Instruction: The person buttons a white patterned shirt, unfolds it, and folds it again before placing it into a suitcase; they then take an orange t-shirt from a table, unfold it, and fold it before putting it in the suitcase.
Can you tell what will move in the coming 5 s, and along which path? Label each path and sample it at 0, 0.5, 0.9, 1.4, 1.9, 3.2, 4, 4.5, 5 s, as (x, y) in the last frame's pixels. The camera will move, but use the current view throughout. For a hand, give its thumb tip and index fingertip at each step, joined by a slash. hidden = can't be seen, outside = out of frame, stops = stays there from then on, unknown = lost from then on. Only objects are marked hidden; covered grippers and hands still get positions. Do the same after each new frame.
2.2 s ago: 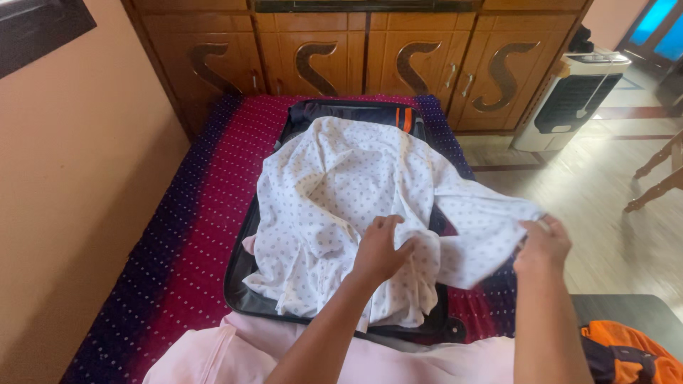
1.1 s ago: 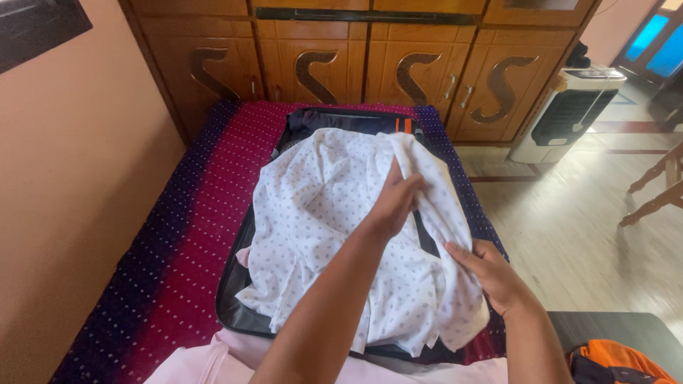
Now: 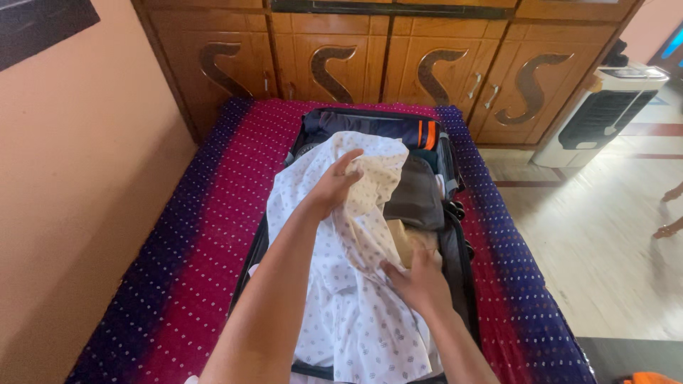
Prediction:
white patterned shirt: (347, 251) (353, 249) (353, 251) (351, 254) (346, 260) (347, 298) (342, 270) (371, 239) (385, 245)
left hand: (363, 172)/(362, 151) (359, 181)/(357, 160) (346, 169)/(336, 159) (301, 244)/(267, 233) (265, 273)/(261, 278) (277, 331)/(271, 268) (363, 368)/(383, 329) (425, 345)/(442, 317) outside/(461, 350)
right hand: (383, 259)/(414, 239) (443, 257)/(451, 259) (418, 286)/(437, 280) (411, 309)/(447, 273) (430, 303)/(448, 282) (438, 359)/(443, 344) (304, 237)/(309, 195) (376, 175)/(371, 165) (413, 210)/(416, 185)

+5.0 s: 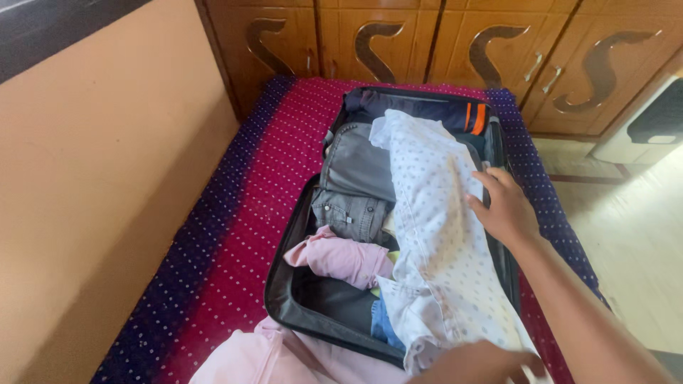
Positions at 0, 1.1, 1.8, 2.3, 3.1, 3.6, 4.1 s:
white patterned shirt: (438, 235) (439, 259) (437, 260) (440, 263) (434, 232) (426, 214) (433, 205)
left hand: outside/(516, 348) (414, 338)/(400, 324) outside/(446, 365) (427, 357)/(440, 346) (422, 309)/(434, 293) (419, 269)/(415, 259) (423, 261)/(423, 234)
right hand: (468, 202)/(473, 175) (468, 308)/(487, 298) (460, 361)/(494, 319) (472, 357)/(477, 326) (478, 315)/(486, 291) (443, 283)/(438, 255) (457, 249)/(454, 242)

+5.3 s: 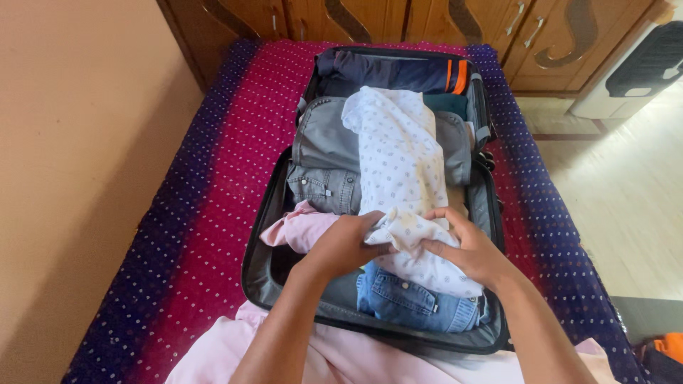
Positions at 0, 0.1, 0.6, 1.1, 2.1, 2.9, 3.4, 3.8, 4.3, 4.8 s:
white patterned shirt: (403, 192) (404, 193) (394, 193) (396, 192) (387, 180) (389, 159) (378, 148) (383, 141) (381, 122) (383, 113)
left hand: (393, 251)/(387, 224) (389, 239)/(374, 232) (351, 212)/(351, 229) (368, 289)/(378, 216) (387, 247)/(352, 174) (370, 187)/(358, 179) (358, 150)/(332, 132) (365, 165)/(358, 118) (359, 116)/(345, 111) (322, 140)/(359, 145)
right hand: (425, 247)/(426, 220) (423, 242)/(428, 214) (417, 249)/(442, 202) (435, 219)/(434, 207) (428, 229)/(434, 204) (411, 191)/(446, 145) (410, 182)/(403, 142) (399, 148)/(412, 117) (391, 146)/(416, 100) (400, 128)/(409, 104)

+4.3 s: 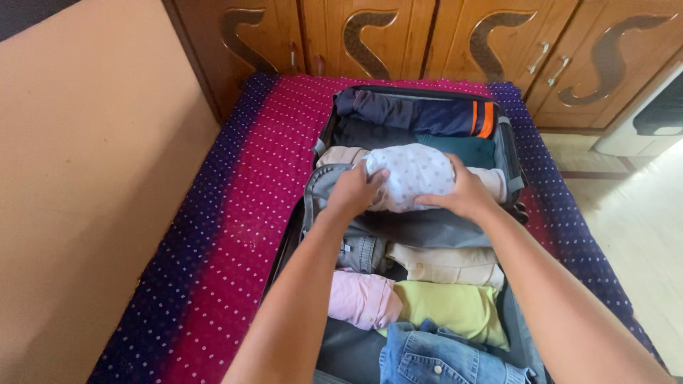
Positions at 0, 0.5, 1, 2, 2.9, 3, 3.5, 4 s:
white patterned shirt: (411, 176) (414, 170) (403, 240) (343, 325) (335, 329) (337, 331) (330, 331) (340, 337)
left hand: (388, 171)/(372, 163) (347, 195)/(386, 198) (350, 228)/(393, 219) (323, 358)/(324, 289) (314, 308)/(302, 289) (313, 311)/(305, 297) (317, 343)/(291, 318) (327, 354)/(325, 323)
right hand: (421, 203)/(449, 154) (436, 192)/(445, 163) (434, 275)/(432, 244) outside/(371, 315) (319, 379)/(326, 313) (319, 379)/(328, 316) (322, 376)/(324, 316) (332, 371)/(331, 326)

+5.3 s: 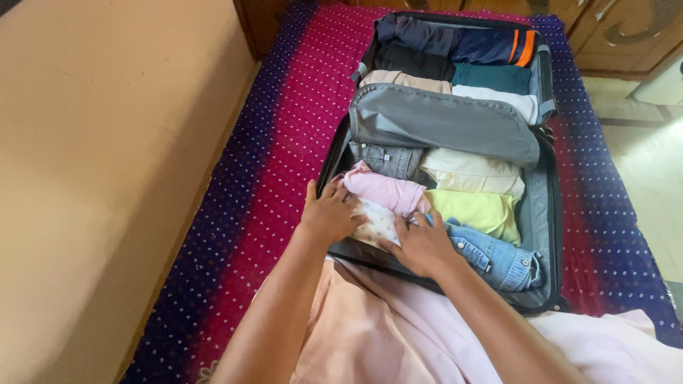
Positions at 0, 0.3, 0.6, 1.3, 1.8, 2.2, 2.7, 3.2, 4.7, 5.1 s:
white patterned shirt: (377, 224) (377, 223) (366, 235) stops
gray suitcase divider flap: (442, 123) (442, 123) (442, 123) (444, 121) (443, 125) (434, 109) (450, 105) (455, 118) stops
left hand: (365, 217)/(358, 197) (361, 211)/(350, 200) (365, 199)/(364, 177) (379, 116)/(365, 98) (378, 87)/(376, 74) (375, 55)/(388, 43) (404, 85)/(395, 64) (414, 91)/(398, 69) outside outside
right hand: (383, 242)/(400, 215) (390, 247)/(402, 216) (430, 244)/(442, 206) (508, 149)/(514, 132) (515, 128)/(511, 128) (519, 121)/(518, 114) (495, 96)/(504, 71) (499, 118)/(516, 96) outside outside

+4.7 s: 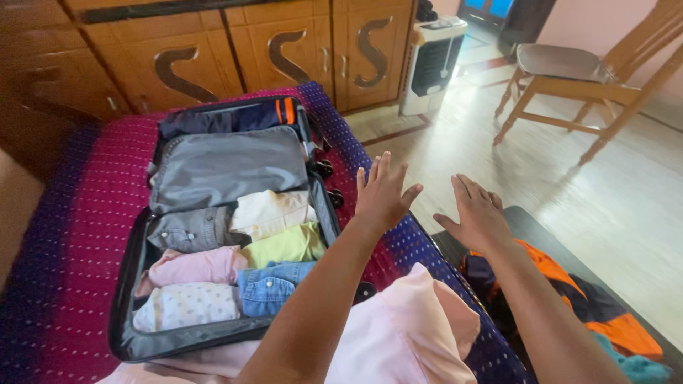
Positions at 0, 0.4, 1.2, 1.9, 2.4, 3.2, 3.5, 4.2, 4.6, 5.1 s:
orange t-shirt with navy trim: (560, 293) (560, 293) (560, 293) (552, 284) (577, 285) (504, 226) (466, 196) (325, 94) (242, 95) (231, 136)
left hand: (420, 187)/(404, 162) (486, 229)/(471, 203) (506, 302)/(493, 284) (496, 292)/(496, 285) (551, 273)/(543, 245) (426, 132)/(428, 107) (462, 142)/(440, 73) outside outside outside
right hand: (437, 219)/(457, 178) (505, 255)/(530, 219) (516, 319)/(517, 296) (524, 310)/(515, 304) (580, 252)/(590, 244) (520, 174)/(536, 130) (532, 119)/(529, 79) outside outside outside

